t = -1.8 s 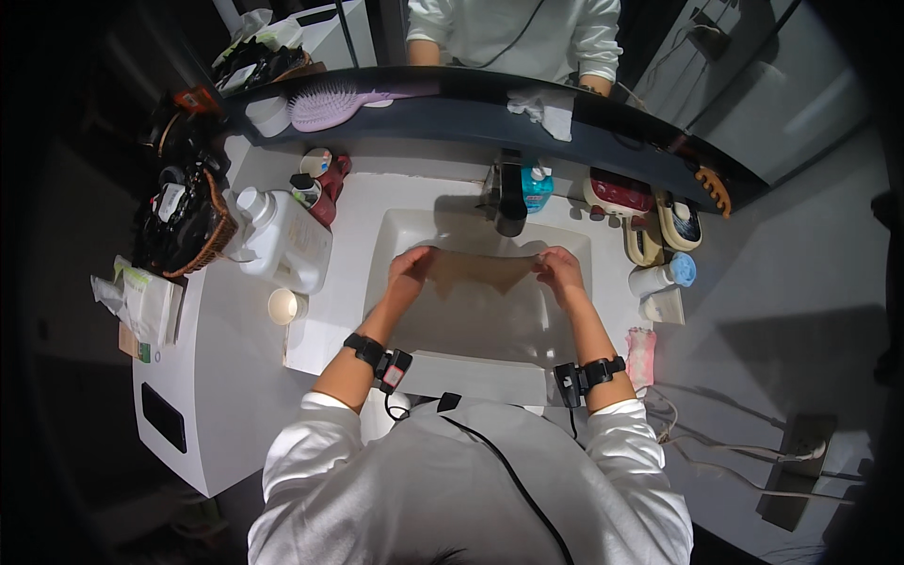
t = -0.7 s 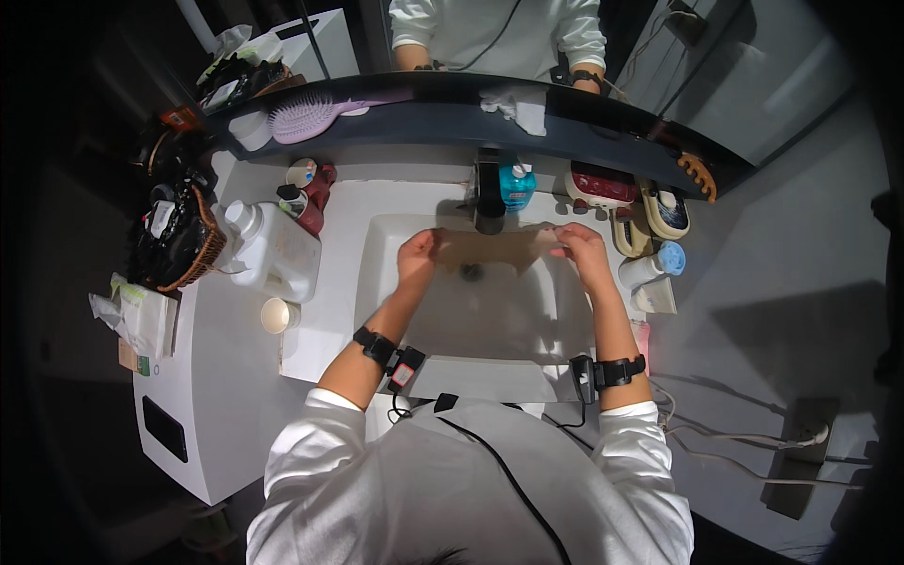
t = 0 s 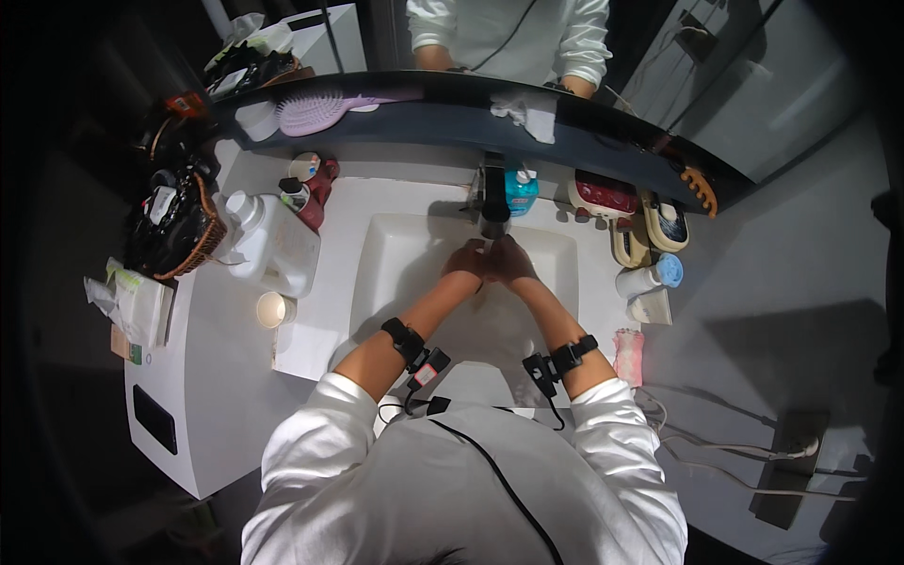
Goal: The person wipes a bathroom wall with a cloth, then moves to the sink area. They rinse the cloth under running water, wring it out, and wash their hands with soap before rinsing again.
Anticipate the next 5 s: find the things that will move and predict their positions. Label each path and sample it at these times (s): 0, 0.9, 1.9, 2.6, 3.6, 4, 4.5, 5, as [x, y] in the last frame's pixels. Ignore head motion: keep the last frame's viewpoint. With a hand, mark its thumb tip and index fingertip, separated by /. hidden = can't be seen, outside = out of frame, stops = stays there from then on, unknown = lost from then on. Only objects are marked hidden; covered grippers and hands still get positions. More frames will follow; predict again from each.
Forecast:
beige cloth: [483, 268] [477, 270] [490, 283] [459, 296] [461, 304] [467, 280] [495, 281] [473, 293]
left hand: [496, 260]/[482, 254] [473, 276]/[470, 272] [485, 270]/[491, 275] [467, 278]/[480, 288] [486, 329]/[491, 325] [461, 288]/[471, 282] [497, 278]/[491, 271] [481, 284]/[478, 277]
right hand: [485, 276]/[488, 257] [473, 259]/[475, 261] [505, 265]/[494, 262] [460, 300]/[456, 290] [447, 284]/[443, 288] [469, 275]/[468, 254] [501, 276]/[500, 271] [505, 260]/[495, 264]

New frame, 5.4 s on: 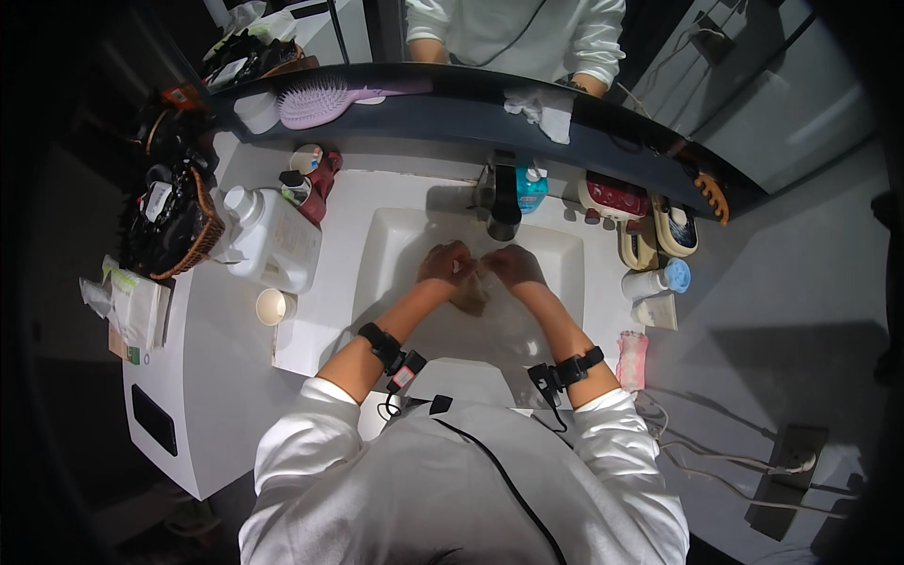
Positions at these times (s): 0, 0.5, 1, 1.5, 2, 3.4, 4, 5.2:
beige cloth: [470, 290] [482, 282] [454, 269] [484, 254] [510, 268] [463, 278] [460, 316] [497, 296]
left hand: [472, 266]/[466, 259] [450, 275]/[445, 267] [393, 249]/[402, 245] [425, 230]/[433, 229] [495, 248]/[484, 249] [463, 260]/[470, 271] [459, 311]/[468, 307] [497, 325]/[493, 322]
right hand: [488, 265]/[487, 259] [533, 263]/[527, 259] [504, 259]/[500, 258] [549, 240]/[543, 240] [530, 277]/[529, 268] [475, 286]/[470, 279] [485, 285]/[476, 288] [471, 276]/[469, 286]

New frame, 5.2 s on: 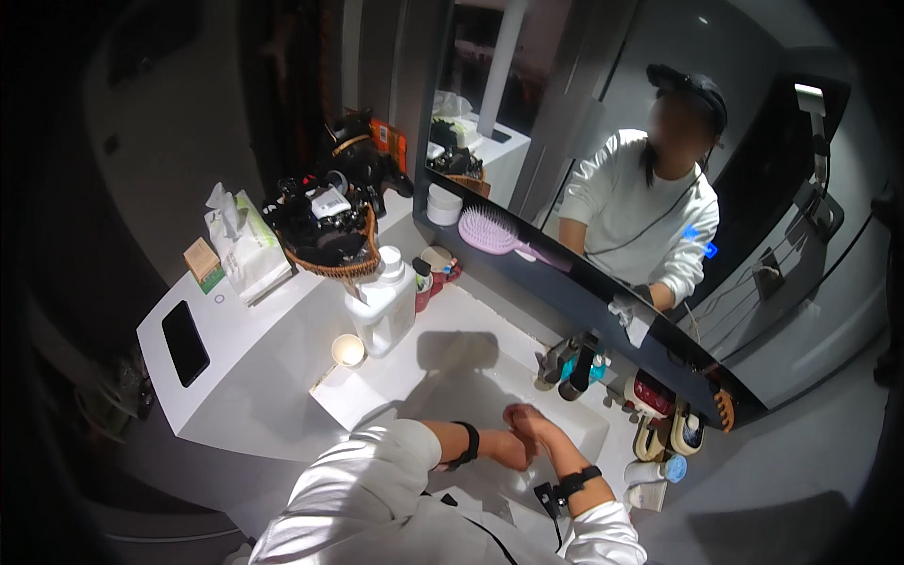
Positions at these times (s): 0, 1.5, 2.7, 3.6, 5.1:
beige cloth: [527, 441] [504, 427] [509, 434] [599, 494] hidden
left hand: [515, 463]/[513, 460] [503, 418]/[504, 408] [489, 408]/[487, 395] [494, 453]/[496, 449] [492, 423]/[492, 425]
right hand: [514, 417]/[509, 424] [520, 426]/[521, 420] [537, 441]/[539, 434] [590, 522]/[596, 512] [617, 375]/[607, 377]

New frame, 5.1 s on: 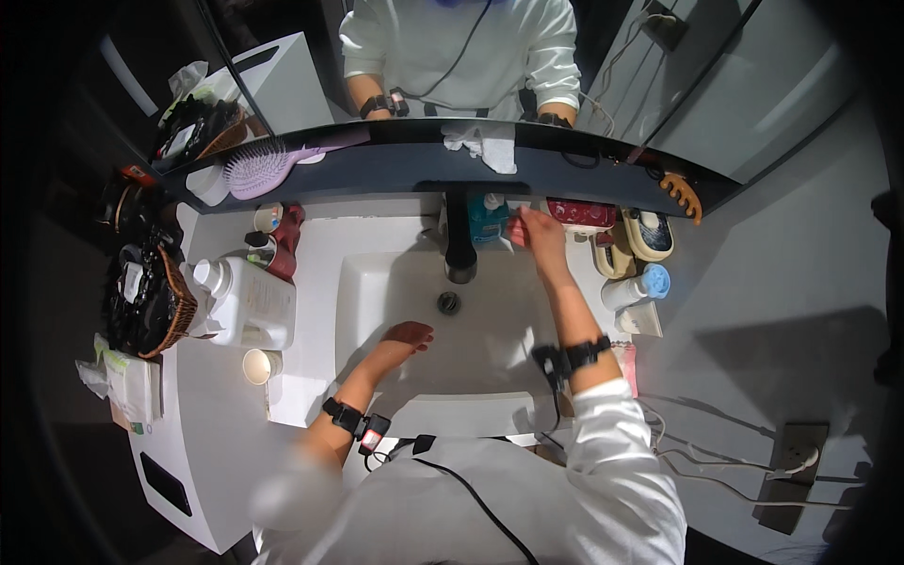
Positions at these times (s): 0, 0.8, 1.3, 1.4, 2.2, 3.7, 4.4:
left hand: [425, 334]/[430, 332] [431, 334]/[437, 333] [437, 237]/[431, 222] [437, 244]/[433, 232] [430, 307]/[447, 308] [440, 318]/[437, 321] [439, 315]/[445, 327]
right hand: [524, 209]/[516, 214] [497, 190]/[491, 200] [505, 248]/[501, 240] [504, 277]/[500, 267] [421, 327]/[430, 321] [427, 343]/[422, 331] [435, 352]/[430, 336]

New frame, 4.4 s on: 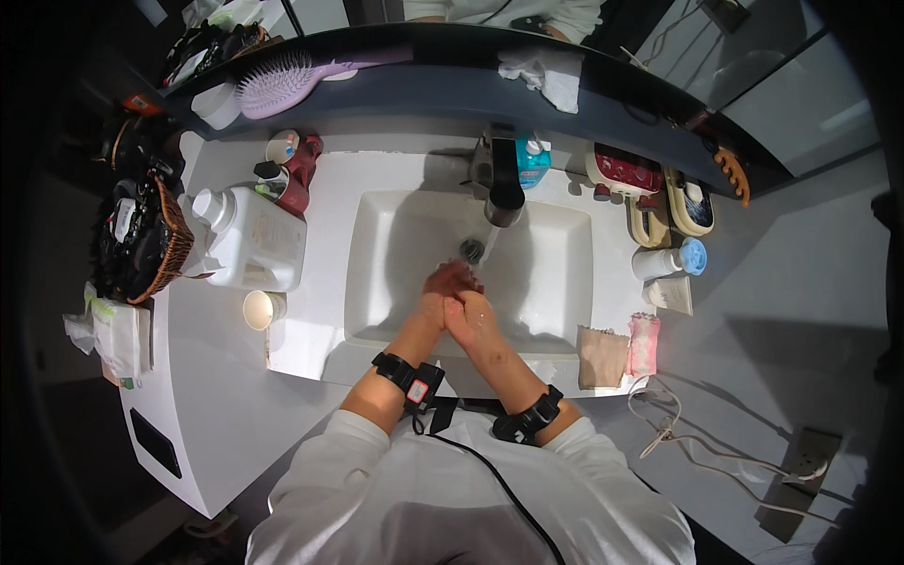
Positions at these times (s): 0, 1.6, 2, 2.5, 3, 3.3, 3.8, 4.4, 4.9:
left hand: [462, 263]/[468, 276] [453, 256]/[452, 262] [453, 255]/[454, 257] [471, 257]/[472, 262] [465, 274]/[470, 267] [472, 259]/[473, 266] [495, 225]/[506, 235] [480, 237]/[498, 245] [505, 253]/[493, 245]
right hand: [455, 302]/[450, 285] [447, 292]/[441, 276] [440, 283]/[441, 272] [457, 271]/[458, 259] [467, 239]/[465, 253] [464, 231]/[463, 234] [501, 247]/[501, 232] [467, 251]/[464, 242] [476, 271]/[484, 255]

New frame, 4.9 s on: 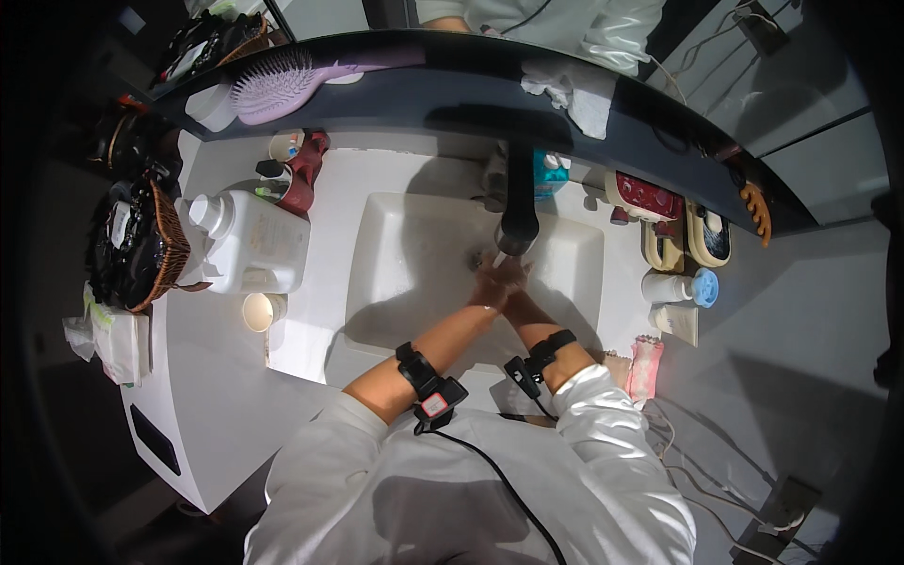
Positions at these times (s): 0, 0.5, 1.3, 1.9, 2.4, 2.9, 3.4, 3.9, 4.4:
left hand: [513, 267]/[501, 256] [456, 250]/[455, 264] [515, 248]/[517, 259] [485, 268]/[491, 263] [475, 304]/[475, 280] [515, 286]/[515, 296] [462, 254]/[465, 265] [480, 260]/[498, 271] [501, 255]/[505, 254]
right hand: [483, 278]/[491, 261] [455, 276]/[451, 267] [501, 283]/[490, 276] [494, 267]/[478, 259] [466, 258]/[464, 262] [468, 265]/[464, 261] [472, 266]/[468, 260] [478, 252]/[474, 253] [482, 276]/[485, 271]

